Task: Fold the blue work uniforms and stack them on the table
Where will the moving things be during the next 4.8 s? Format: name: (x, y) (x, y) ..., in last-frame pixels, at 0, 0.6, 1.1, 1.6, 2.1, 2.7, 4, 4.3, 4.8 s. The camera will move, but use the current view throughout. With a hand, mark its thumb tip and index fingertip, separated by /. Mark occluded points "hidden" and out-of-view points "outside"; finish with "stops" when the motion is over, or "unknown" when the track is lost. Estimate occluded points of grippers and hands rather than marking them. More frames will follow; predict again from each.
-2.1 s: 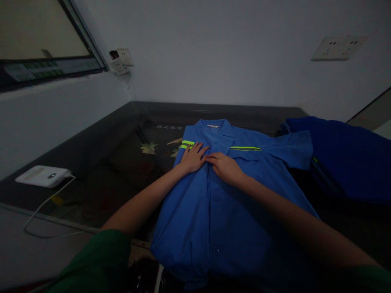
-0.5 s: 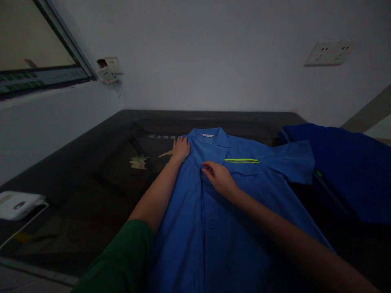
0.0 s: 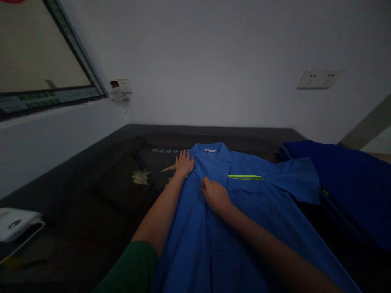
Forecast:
light blue work shirt with neon stripes: (223, 224) (224, 229) (233, 225) (234, 230) (235, 230) (236, 236) (238, 248) (238, 241) (235, 236)
left hand: (193, 157)/(188, 152) (192, 166)/(190, 158) (200, 196)/(199, 181) (206, 206)/(204, 188) (206, 205)/(203, 187) (206, 205)/(203, 187) (197, 209)/(200, 217) (205, 215)/(211, 219) (207, 205)/(207, 186)
right hand: (203, 188)/(202, 186) (208, 183)/(206, 184) (202, 241)/(197, 217) outside outside outside outside outside outside

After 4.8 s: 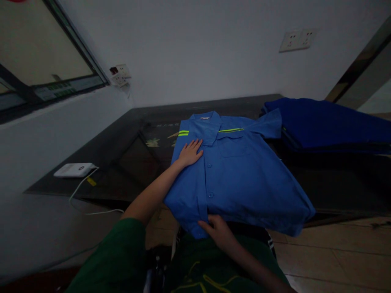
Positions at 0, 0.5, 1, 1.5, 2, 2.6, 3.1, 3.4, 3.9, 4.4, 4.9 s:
light blue work shirt with neon stripes: (224, 168) (225, 168) (225, 169) (225, 169) (223, 171) (223, 171) (226, 176) (221, 176) (207, 172) (205, 168) (202, 171)
left hand: (203, 151)/(203, 141) (204, 147)/(201, 136) (202, 144)/(202, 137) (202, 144)/(202, 137) (199, 142)/(199, 134) (229, 135)/(232, 131) (272, 139)/(273, 133) (263, 122)/(263, 122) (192, 133)/(189, 125) (185, 129)/(188, 122) (199, 143)/(204, 138)
right hand: (197, 221)/(204, 232) (198, 219)/(204, 229) (198, 218)/(202, 228) (199, 218)/(199, 227) (263, 233)/(258, 241) (317, 228)/(310, 224) (294, 226)/(288, 217) unknown

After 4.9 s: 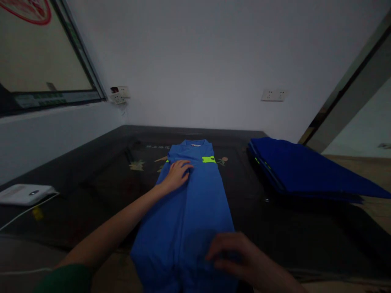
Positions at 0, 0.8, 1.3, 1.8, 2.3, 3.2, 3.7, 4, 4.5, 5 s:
light blue work shirt with neon stripes: (188, 203) (187, 192) (188, 190) (187, 191) (191, 199) stops
left hand: (187, 173)/(193, 167) (210, 148)/(207, 149) (212, 148)/(214, 145) (193, 158)/(196, 156) (179, 172)/(189, 166) (181, 170)/(189, 167) (189, 174)/(190, 170) (187, 169)/(188, 169) (184, 172)/(188, 172) (186, 175)/(192, 172)
right hand: (212, 261)/(205, 258) (218, 207)/(217, 200) (218, 207)/(217, 201) (221, 195)/(221, 199) (209, 152)/(210, 149) (200, 166)/(195, 170) (201, 166)/(195, 170) (201, 166)/(198, 170) (200, 169)/(195, 171) (195, 169)/(192, 166)

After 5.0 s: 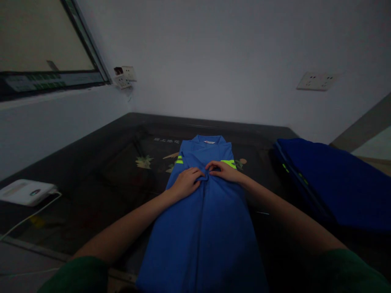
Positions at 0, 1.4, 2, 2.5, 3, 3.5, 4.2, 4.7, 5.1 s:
light blue work shirt with neon stripes: (203, 202) (203, 200) (203, 198) (203, 198) (204, 198) (204, 200) (204, 205) (205, 206) (205, 211)
left hand: (199, 181)/(205, 177) (202, 179)/(205, 179) (193, 185)/(197, 180) (197, 183)/(197, 186) (196, 186)/(203, 186) (199, 184)/(204, 183) (214, 210)/(217, 207) outside outside
right hand: (210, 174)/(206, 170) (209, 169)/(205, 166) (228, 144)/(228, 143) (229, 144)/(227, 144) (223, 144)/(222, 143) (212, 177)/(210, 181) (212, 178)/(210, 179) (207, 177)/(206, 176) (206, 173)/(204, 173)

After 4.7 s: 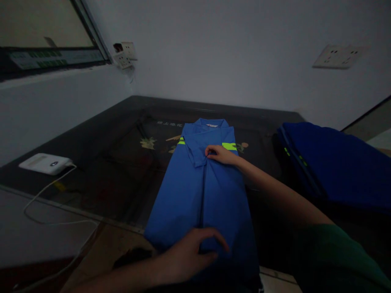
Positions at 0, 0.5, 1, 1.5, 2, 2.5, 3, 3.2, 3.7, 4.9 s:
light blue work shirt with neon stripes: (205, 183) (204, 187) (204, 192) (203, 192) stops
left hand: (213, 256)/(228, 250) (206, 286)/(207, 256) (211, 292)/outside (191, 277)/(200, 266) (213, 290)/(220, 279) (196, 283)/(207, 285) (209, 285)/(212, 278) (204, 290)/(211, 286) (189, 286)/outside (264, 267)/(258, 225)
right hand: (208, 157)/(206, 157) (207, 155)/(205, 154) (207, 153)/(205, 152) (206, 153)/(206, 152) (206, 153)/(206, 152) (206, 153)/(206, 151) (204, 153)/(206, 151) (203, 154)/(206, 152) (212, 153)/(211, 149) (210, 156)/(218, 145)

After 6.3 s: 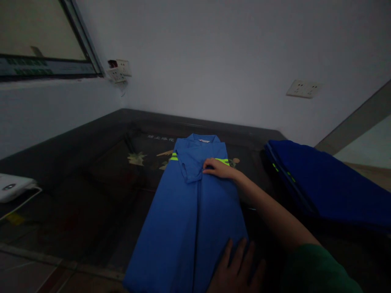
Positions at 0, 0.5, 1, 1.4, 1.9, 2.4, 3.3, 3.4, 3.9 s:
light blue work shirt with neon stripes: (195, 200) (196, 203) (196, 207) (195, 209) (196, 207) (195, 197) (196, 197) (196, 197) (197, 204)
left hand: (262, 286)/(267, 261) outside/(265, 261) outside/(260, 273) outside/(266, 281) (214, 214)/(218, 199) (206, 181)/(210, 170) (200, 180)/(210, 171) (200, 180)/(210, 171) (205, 183)/(209, 170)
right hand: (203, 172)/(204, 172) (198, 170)/(200, 170) (195, 174)/(193, 165) (197, 174)/(196, 165) (214, 151)/(218, 146) (217, 154)/(220, 148) (214, 150)/(221, 145) (214, 149)/(221, 145) (206, 163)/(207, 156)

